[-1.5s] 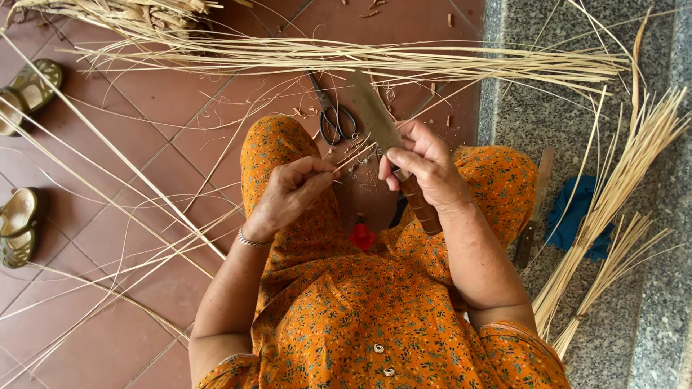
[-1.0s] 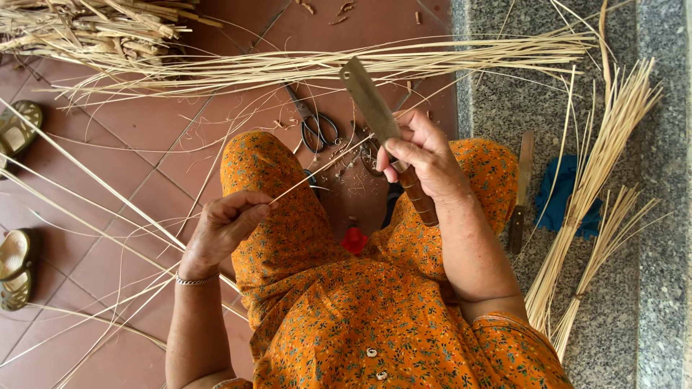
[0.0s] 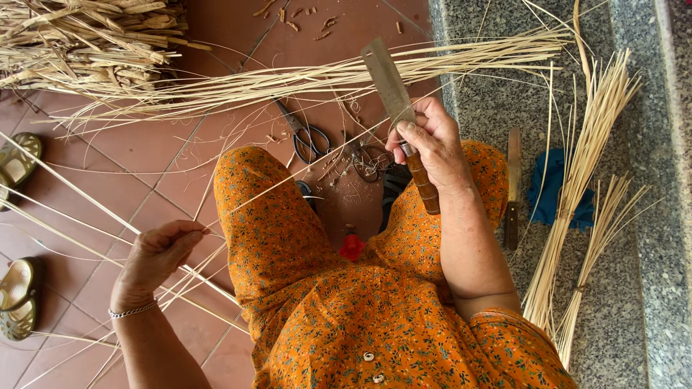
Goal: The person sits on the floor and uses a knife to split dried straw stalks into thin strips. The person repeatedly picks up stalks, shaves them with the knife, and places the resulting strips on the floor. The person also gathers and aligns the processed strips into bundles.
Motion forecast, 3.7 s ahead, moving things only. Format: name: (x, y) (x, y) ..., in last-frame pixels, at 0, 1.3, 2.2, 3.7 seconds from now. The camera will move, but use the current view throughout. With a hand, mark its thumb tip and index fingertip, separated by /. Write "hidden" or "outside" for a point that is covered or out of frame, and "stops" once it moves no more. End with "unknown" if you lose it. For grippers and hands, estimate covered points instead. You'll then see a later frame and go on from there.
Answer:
cleaver with wooden handle: (403, 126) (395, 133) (372, 149) (534, 128)
thin straw strip: (292, 177) (315, 165) (334, 167) (337, 145)
left hand: (200, 233)/(207, 229) (260, 203)/(263, 195) (333, 166)/(332, 155) (200, 178)/(202, 170)
right hand: (401, 120)/(404, 113) (391, 128)/(392, 120) (370, 145)/(371, 139) (536, 110)/(539, 107)

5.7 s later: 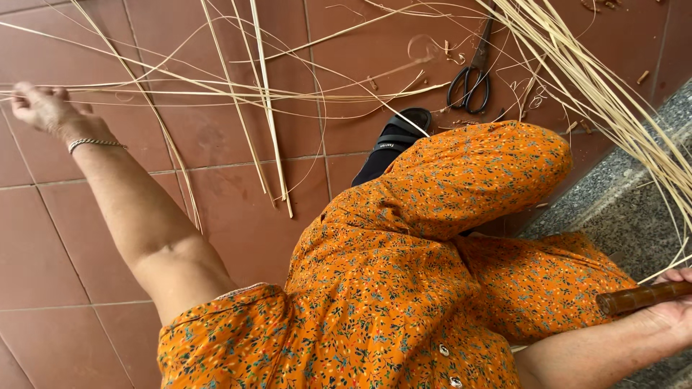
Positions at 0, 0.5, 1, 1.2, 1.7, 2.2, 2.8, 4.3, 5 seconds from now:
cleaver with wooden handle: hidden hidden (688, 286) (681, 287) (681, 300) outside (635, 223) (648, 264) (623, 208)
thin straw strip: hidden hidden hidden hidden hidden (466, 62) (611, 137) (587, 199) (607, 170)
left hand: (45, 85)/(5, 83) (320, 139)/(315, 140) (354, 88)/(354, 79) (356, 73)/(355, 72) (376, 111)/(385, 100) (491, 100)/(495, 77) (569, 115)/(567, 117) unknown

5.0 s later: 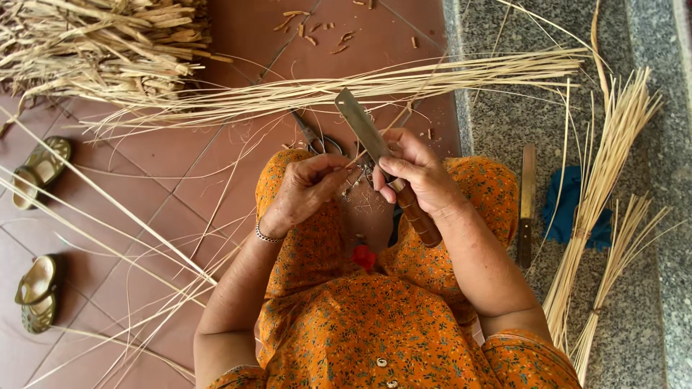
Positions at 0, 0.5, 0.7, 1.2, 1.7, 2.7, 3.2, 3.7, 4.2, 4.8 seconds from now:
cleaver with wooden handle: (389, 170) (392, 158) (412, 149) (389, 160) (395, 157) (422, 144) (476, 128) (408, 149) (418, 149) (457, 123)
thin straw strip: (359, 159) (334, 170) (340, 165) (362, 147) (357, 153) (350, 157) (327, 134) (343, 156) (312, 164) (226, 205)
left hand: (346, 174)/(351, 167) (285, 210)/(294, 202) (261, 222)/(270, 214) (291, 206)/(291, 180) (320, 184)/(324, 182) (273, 206)/(278, 201) (235, 212)/(239, 206) (270, 200)/(273, 191) (323, 182)/(321, 158) (189, 164)/(191, 147)
right hand: (384, 159)/(376, 142) (390, 148)/(389, 131) (408, 138)/(409, 121) (386, 147)/(389, 132) (391, 152)/(391, 133) (422, 133)/(427, 116) (478, 108)/(483, 95) (407, 143)/(393, 108) (416, 137)/(399, 118) (462, 107)/(452, 88)

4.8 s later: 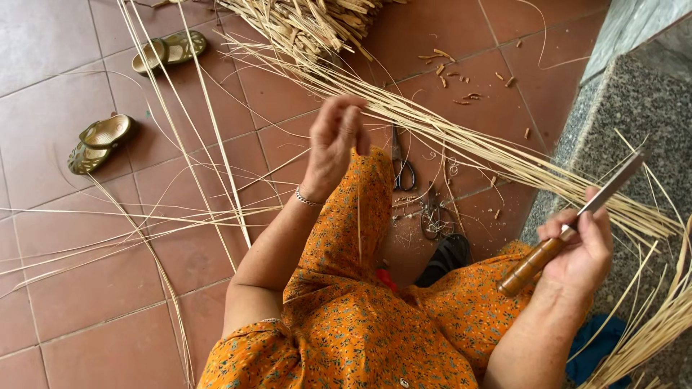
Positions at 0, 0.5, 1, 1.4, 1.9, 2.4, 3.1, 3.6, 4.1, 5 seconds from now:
cleaver with wooden handle: (571, 225) (535, 237) (478, 206) (461, 212) (484, 202) (479, 206) (515, 211) (486, 212) (519, 215) (631, 255)
thin straw strip: (359, 162) (484, 105) (441, 182) (435, 189) (443, 184) (440, 186) (441, 186) (454, 190) (453, 183) (197, 47)
left hand: (361, 113)/(370, 103) (473, 124)/(476, 112) (423, 189)/(427, 184) (419, 193)/(420, 189) (389, 190)/(389, 188) (382, 186)/(388, 172) (368, 187)/(369, 184) (423, 196)/(431, 178) (385, 180)/(388, 176) (200, 69)/(196, 73)
right hand: (587, 216)/(586, 195) (540, 234)/(532, 194) (478, 194)/(478, 172) (461, 202)/(457, 182) (486, 194)/(488, 183) (478, 196)/(480, 187) (519, 202)/(525, 194) (487, 203)/(489, 195) (522, 205)/(527, 194) (648, 244)/(644, 243)

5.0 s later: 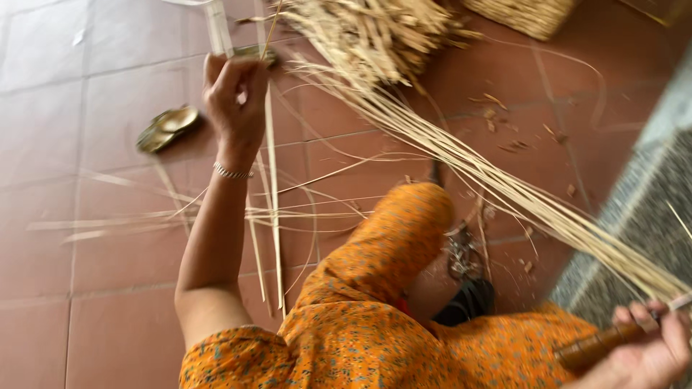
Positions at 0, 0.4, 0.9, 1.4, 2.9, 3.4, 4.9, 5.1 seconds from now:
cleaver with wooden handle: (654, 318) (652, 326) (650, 336) (648, 330) (646, 328) outside outside outside
thin straw strip: (266, 49) (40, 106) (178, 208) hidden hidden hidden hidden hidden
loose bunch of split straw strips: (184, 216) (184, 216) (184, 216) (233, 170) (291, 155) (459, 136) (577, 264) (551, 240)
left hand: (264, 68)/(261, 71) (98, 107)/(114, 102) (201, 199)/(207, 198) (249, 216)/(238, 195) (312, 179)/(314, 176) (305, 144)/(301, 152) (453, 213)/(459, 208) (432, 196)/(434, 194)
right hand: (673, 309)/(669, 307) (671, 285)/(652, 280) (685, 319)/(670, 320) (686, 301)/(664, 301) (669, 312)/(667, 297) outside (620, 256)/(612, 243) outside

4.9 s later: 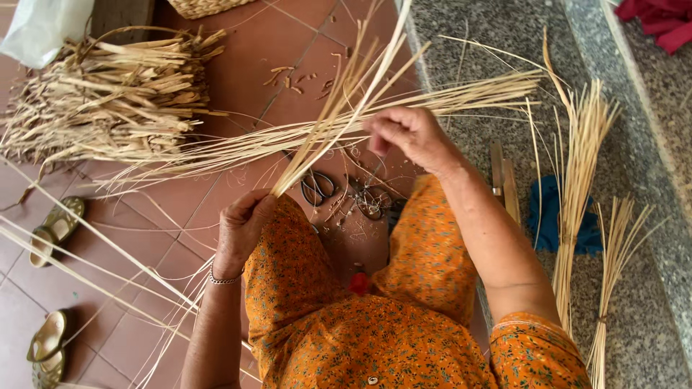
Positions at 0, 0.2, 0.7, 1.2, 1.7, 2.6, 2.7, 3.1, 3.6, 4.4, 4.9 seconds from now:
loose bunch of split straw strips: (265, 202) (240, 206) (258, 203) (288, 226) (300, 223) (305, 201) (304, 200) (300, 216) (307, 219) (307, 218) (308, 210)
left hand: (272, 201)/(274, 192) (248, 204)/(250, 199) (266, 202)/(261, 197) (296, 227)/(296, 214) (326, 190)/(324, 164) (340, 165)/(341, 168) (334, 163)/(336, 166) (336, 197)/(339, 198) (341, 206)/(349, 202) (336, 204)/(348, 196) (335, 194)/(345, 195)
right hand: (378, 125)/(371, 119) (489, 63)/(484, 66) (356, 176)/(359, 127) (355, 147)/(342, 121) (321, 195)/(314, 194) (311, 216)/(312, 199) (320, 217)/(313, 194) (432, 117)/(396, 92) (391, 147)/(344, 139) (409, 139)/(354, 129) (417, 129)/(363, 114)

